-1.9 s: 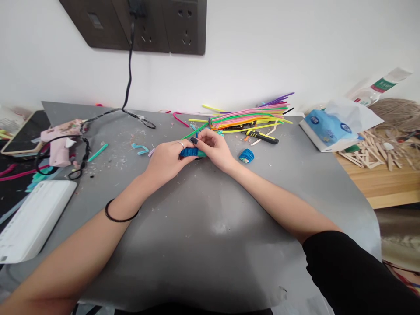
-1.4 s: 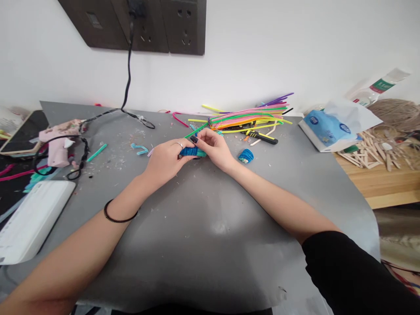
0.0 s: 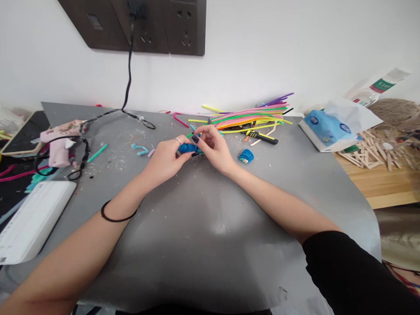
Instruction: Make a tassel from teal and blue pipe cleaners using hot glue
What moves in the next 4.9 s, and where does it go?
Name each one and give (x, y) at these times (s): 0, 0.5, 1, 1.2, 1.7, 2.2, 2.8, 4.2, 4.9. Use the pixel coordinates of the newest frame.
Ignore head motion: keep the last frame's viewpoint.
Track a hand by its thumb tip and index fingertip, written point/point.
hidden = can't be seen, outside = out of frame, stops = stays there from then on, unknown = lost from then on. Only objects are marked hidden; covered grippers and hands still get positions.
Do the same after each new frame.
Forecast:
right hand: (192, 136)/(195, 136) (192, 137)/(197, 138) (191, 137)/(199, 140) (192, 137)/(200, 140) (192, 139)/(196, 137) (193, 136)/(197, 141) (189, 140)/(199, 141) (191, 139)/(194, 142) (190, 145)/(195, 139)

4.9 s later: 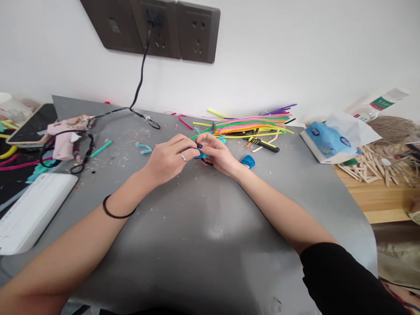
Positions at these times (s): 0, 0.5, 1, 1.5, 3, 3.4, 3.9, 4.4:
blue and teal pipe cleaner tassel: (199, 154) (190, 146) (186, 141) (184, 144) (185, 144) (184, 146) (187, 151) (187, 147)
left hand: (189, 149)/(197, 156) (194, 152)/(192, 137) (188, 144)/(189, 142) (188, 148)/(190, 145) (201, 144)/(192, 150) (198, 145)/(192, 150) (193, 155)/(189, 159) (192, 150)/(194, 150)

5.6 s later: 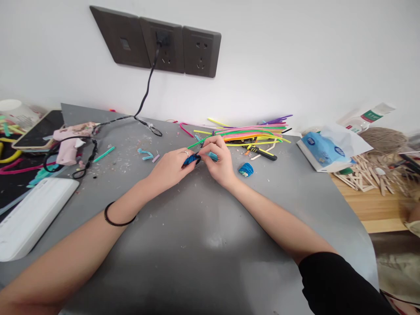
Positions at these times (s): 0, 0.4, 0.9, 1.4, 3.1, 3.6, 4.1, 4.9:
blue and teal pipe cleaner tassel: (192, 159) (187, 153) (187, 152) hidden hidden hidden (190, 151) (195, 157)
left hand: (194, 161)/(191, 165) (190, 157)/(192, 157) (188, 154)/(194, 149) unknown
right hand: (201, 152)/(198, 157) (197, 155)/(193, 156) (200, 155)/(194, 152) (107, 149)/(88, 154) (150, 185)/(134, 193) unknown

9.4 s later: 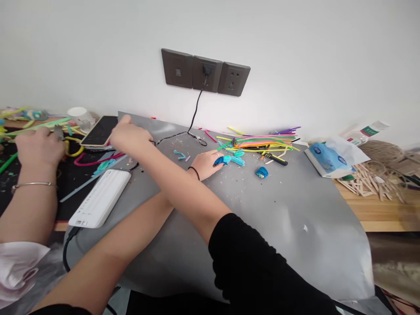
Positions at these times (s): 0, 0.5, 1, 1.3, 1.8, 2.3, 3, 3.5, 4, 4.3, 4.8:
blue and teal pipe cleaner tassel: (222, 160) (224, 167) (214, 150) (213, 152) (209, 150) (210, 152) (213, 145) stops
pink hot glue gun: hidden (172, 112) (216, 121) (238, 126) (232, 132) (229, 133) (235, 130) stops
left hand: (227, 164)/(225, 155) (225, 168)/(227, 167) (220, 155)/(223, 151) (214, 154)/(216, 151) (211, 153)/(211, 152) (212, 154)/(213, 152) (214, 150)/(214, 143) (217, 146)/(213, 141) (217, 149)/(212, 139) (218, 147)/(213, 141) (219, 149)/(216, 142)
right hand: (111, 141)/(127, 127) (172, 123)/(174, 120) unknown

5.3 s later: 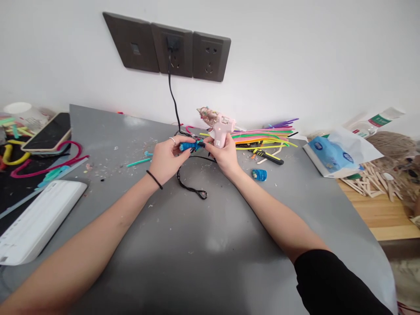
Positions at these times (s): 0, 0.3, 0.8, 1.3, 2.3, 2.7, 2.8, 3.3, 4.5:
blue and teal pipe cleaner tassel: (190, 146) (189, 146) (189, 146) (189, 148) (173, 134) stops
pink hot glue gun: (219, 124) (218, 124) (218, 124) (217, 125) (212, 132) (210, 135) stops
left hand: (192, 150)/(194, 142) (192, 151)/(196, 142) (191, 151)/(196, 142) (193, 152)/(195, 145) (172, 140)/(173, 116) (171, 142)/(177, 118) stops
right hand: (201, 142)/(213, 136) (199, 142)/(211, 136) (198, 141)/(209, 134) (197, 142)/(208, 133) (208, 144)/(211, 146) (207, 149)/(212, 150) (207, 149)/(214, 151) (206, 149)/(213, 150) (207, 148)/(216, 149)

